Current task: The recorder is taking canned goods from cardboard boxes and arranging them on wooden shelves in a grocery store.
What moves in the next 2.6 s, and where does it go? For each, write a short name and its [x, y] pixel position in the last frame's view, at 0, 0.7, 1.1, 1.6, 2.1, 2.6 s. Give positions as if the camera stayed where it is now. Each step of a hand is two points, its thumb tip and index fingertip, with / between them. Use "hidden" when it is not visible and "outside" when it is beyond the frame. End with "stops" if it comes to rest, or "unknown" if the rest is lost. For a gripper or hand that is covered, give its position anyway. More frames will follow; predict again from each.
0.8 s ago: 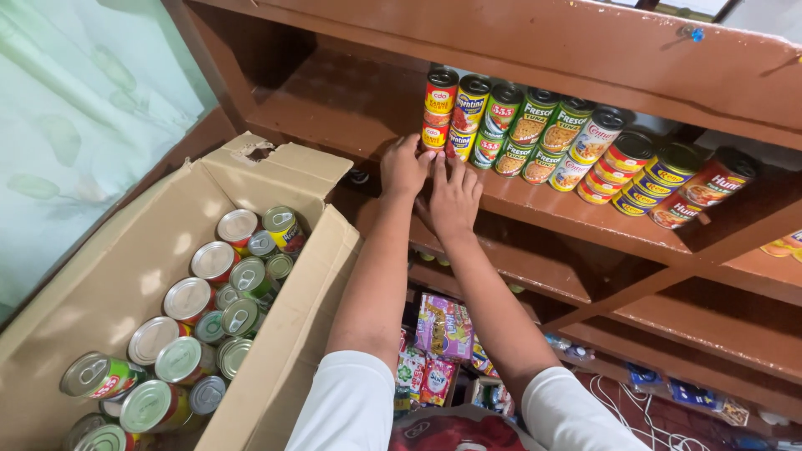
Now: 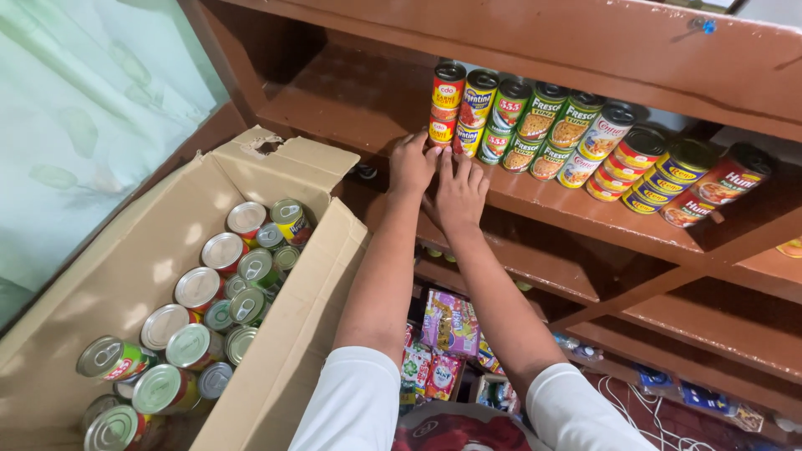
yellow and red labeled can with dark top: [292, 220] [292, 220] [292, 220] [281, 241] [178, 275] [168, 305]
left hand: [437, 149]/[428, 127] [356, 177]/[352, 163] [263, 299]/[254, 262] [237, 361]/[221, 340] [92, 387]/[70, 385] [121, 394]/[107, 361]
right hand: [422, 190]/[449, 149] [421, 206]/[441, 164] [262, 244]/[223, 227] [285, 252]/[255, 247] [165, 313]/[121, 292] [150, 346]/[113, 312]

